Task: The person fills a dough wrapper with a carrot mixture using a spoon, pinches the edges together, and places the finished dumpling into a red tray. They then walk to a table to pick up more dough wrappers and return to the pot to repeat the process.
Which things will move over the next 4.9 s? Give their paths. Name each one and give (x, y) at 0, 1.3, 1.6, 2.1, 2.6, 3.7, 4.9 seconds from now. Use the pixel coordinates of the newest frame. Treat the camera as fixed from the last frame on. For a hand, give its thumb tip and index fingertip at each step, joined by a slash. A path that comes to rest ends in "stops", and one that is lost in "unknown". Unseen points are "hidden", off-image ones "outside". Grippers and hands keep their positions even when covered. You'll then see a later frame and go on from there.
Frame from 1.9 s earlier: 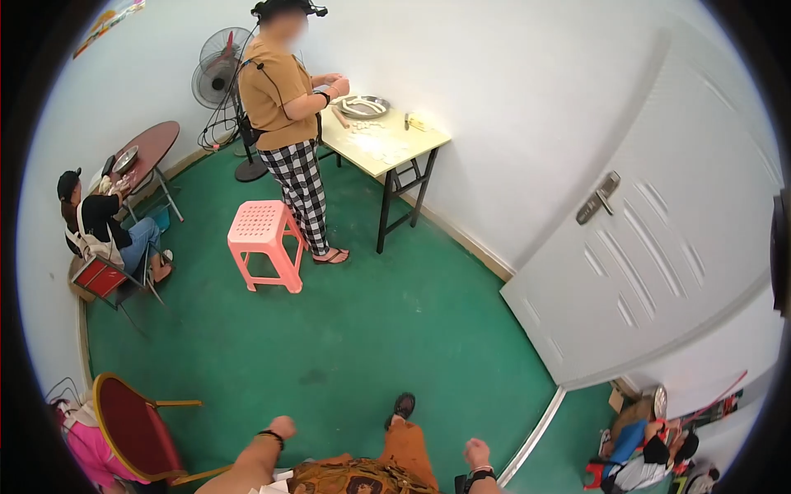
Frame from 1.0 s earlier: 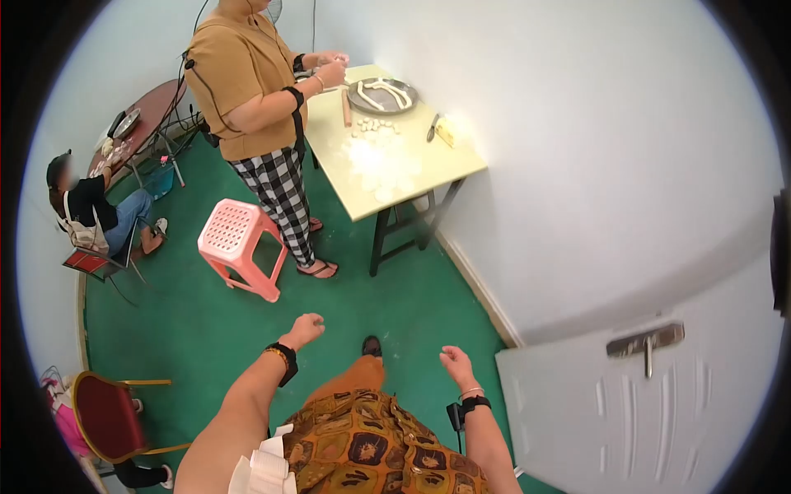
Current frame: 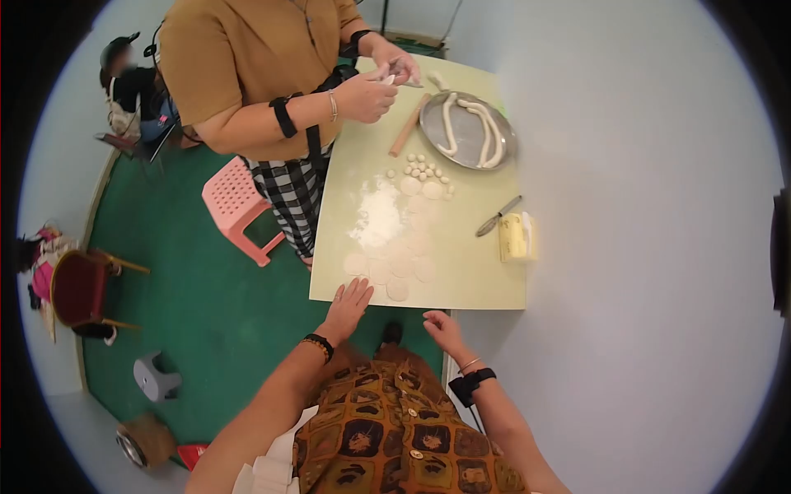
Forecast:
round dough wrapper: hidden hidden hidden hidden (365, 181) (303, 269) (244, 296)
left hand: (360, 312)/(371, 289) (302, 251)/(302, 247) (293, 238)/(294, 234) (317, 213)/(320, 214) (345, 184)/(351, 195) (305, 259)/(300, 256) (242, 289)/(242, 285)
right hand: (426, 324)/(426, 316) (381, 202)/(388, 200) (382, 177)/(385, 174) (388, 168)/(390, 169) (370, 174)/(369, 177) (372, 268)/(374, 253) (383, 199)/(385, 194)

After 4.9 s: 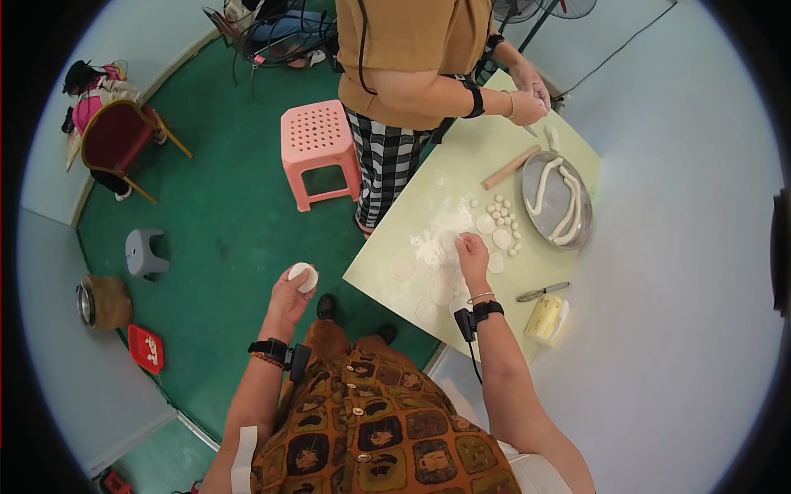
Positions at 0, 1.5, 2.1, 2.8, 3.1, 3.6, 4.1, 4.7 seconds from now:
round dough wrapper: (303, 277) (210, 274) (136, 332) (89, 331) (107, 350) (91, 358) (93, 386) (83, 373)
round dough wrapper: hidden hidden (331, 233) (200, 192) (171, 185) (144, 196) (121, 178) (77, 212)
left hand: (304, 271)/(303, 265) (204, 267)/(212, 265) (129, 326)/(135, 325) (84, 329)/(91, 330) (101, 350)/(106, 347) (88, 357)/(91, 358) (89, 389)/(93, 388) (80, 374)/(84, 374)
right hand: (457, 240)/(460, 236) (467, 260)/(479, 256) (324, 223)/(327, 220) (192, 189)/(196, 186) (161, 182)/(167, 179) (134, 197)/(141, 197) (111, 178)/(118, 179) (71, 214)/(75, 214)

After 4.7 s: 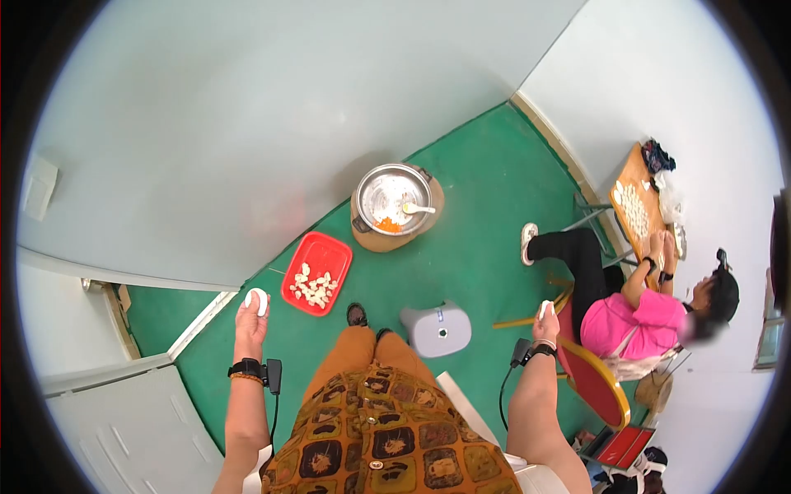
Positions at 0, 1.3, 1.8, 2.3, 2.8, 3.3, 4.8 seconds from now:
round dough wrapper: (257, 301) (397, 195) (400, 193) (408, 198) (413, 204) (410, 200) (411, 198)
round dough wrapper: (545, 309) (422, 177) stops
left hand: (253, 292)/(255, 290) (399, 196)/(397, 190) (396, 188)/(399, 185) (409, 196)/(409, 191) (412, 205)/(409, 199) (407, 200)/(402, 192) (407, 197)/(402, 189)
right hand: (551, 302)/(546, 301) (418, 173)/(420, 167) (424, 164)/(425, 161) (410, 196)/(409, 193) (416, 203)/(414, 199) (416, 195)/(413, 191) (412, 195)/(409, 192)

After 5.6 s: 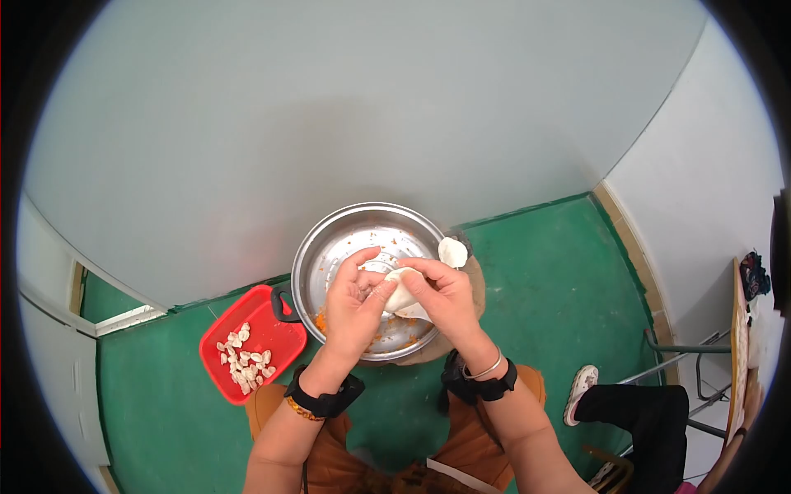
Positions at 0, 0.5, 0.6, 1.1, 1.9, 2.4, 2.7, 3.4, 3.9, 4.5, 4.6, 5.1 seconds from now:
round dough wrapper: (402, 289) (404, 289) (404, 291) (396, 291) (398, 288) (386, 289) (385, 298) (391, 299) (384, 286) (383, 291) (378, 297) (322, 259)
left hand: (392, 283)/(378, 250) (386, 279)/(377, 249) (399, 289)/(383, 251) (385, 281)/(367, 242) (392, 298)/(380, 254) (392, 292)/(391, 277) (389, 286)/(392, 277) (387, 285)/(396, 281) (372, 273)/(388, 271) (382, 296)/(390, 275) (381, 290)/(390, 273) (327, 249)/(326, 236)
right hand: (404, 276)/(399, 270) (409, 278)/(404, 272) (410, 274)/(405, 268) (404, 283)/(403, 274) (413, 271)/(407, 263) (400, 278)/(392, 272) (396, 286)/(395, 275) (398, 281)/(396, 274) (401, 282)/(396, 275) (404, 280)/(400, 271) (397, 285)/(392, 273) (429, 320)/(440, 292)

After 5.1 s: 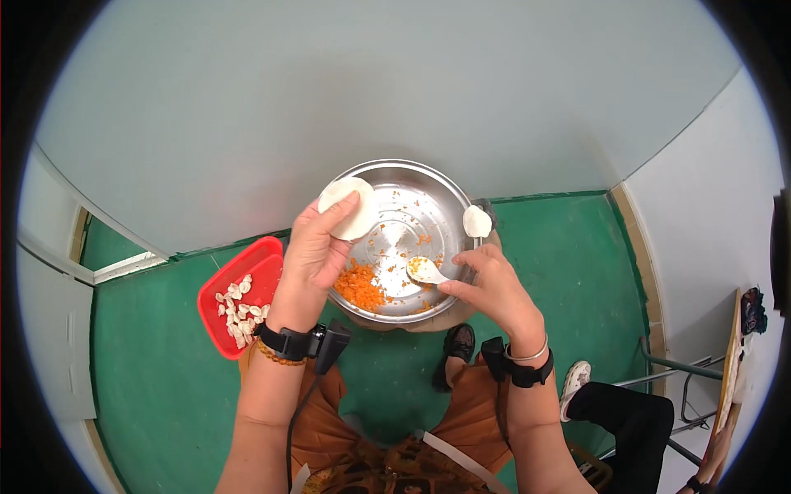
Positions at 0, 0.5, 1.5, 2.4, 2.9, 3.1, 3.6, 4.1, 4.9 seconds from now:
round dough wrapper: (347, 207) (328, 206) (322, 209) (324, 211) (327, 213) (331, 218) (371, 237) (369, 235) (338, 215)
white plastic spoon: (434, 275) (429, 272) (381, 280) (383, 280) (384, 273) (394, 261) (395, 243) (391, 238) (384, 287)
left hand: (355, 196)/(354, 183) (322, 189)/(328, 180) (312, 197)/(319, 188) (313, 200)/(321, 187) (314, 200)/(325, 190) (319, 205)/(331, 197) (352, 221)/(375, 216) (350, 220)/(372, 214) (319, 202)/(337, 197)
right hand: (450, 287)/(463, 259) (454, 288)/(458, 278) (388, 284)/(389, 281) (407, 260)/(400, 263) (428, 247)/(418, 252) (447, 238)/(434, 240) (425, 267)/(422, 254) (426, 270)/(424, 255) (403, 281)/(401, 277)

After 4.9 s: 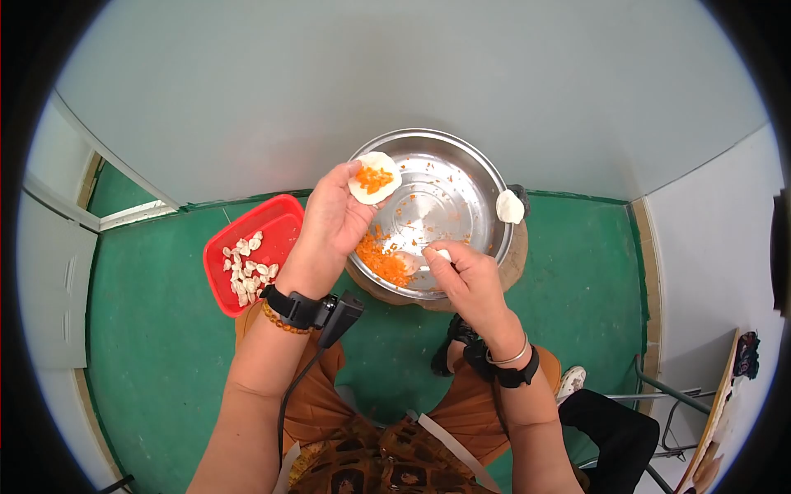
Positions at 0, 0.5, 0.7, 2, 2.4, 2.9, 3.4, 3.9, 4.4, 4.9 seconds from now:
round dough wrapper: (373, 178) (379, 185) (394, 197) (400, 198) (412, 207) (426, 223) (430, 237) (440, 236) (442, 234) (445, 228)
white plastic spoon: (419, 259) (443, 230) (455, 211) (440, 257) (436, 250) (448, 256) stops
left hand: (355, 161)/(375, 158) (363, 168)/(384, 165) (380, 178)/(403, 176) (388, 179)/(407, 175) (403, 186)/(423, 185) (418, 202)/(439, 204) (438, 221)/(450, 222) (442, 214)/(456, 223) (460, 243)/(466, 224) (456, 231)/(458, 216)
right hand: (435, 256)/(432, 252) (487, 224)/(475, 222) (502, 225)/(491, 216) (455, 270)/(467, 264) (443, 265)/(459, 261) (445, 256)/(455, 229) (450, 252)/(451, 238) (457, 240)/(461, 224) (463, 236)/(463, 221) (467, 232)/(467, 222)

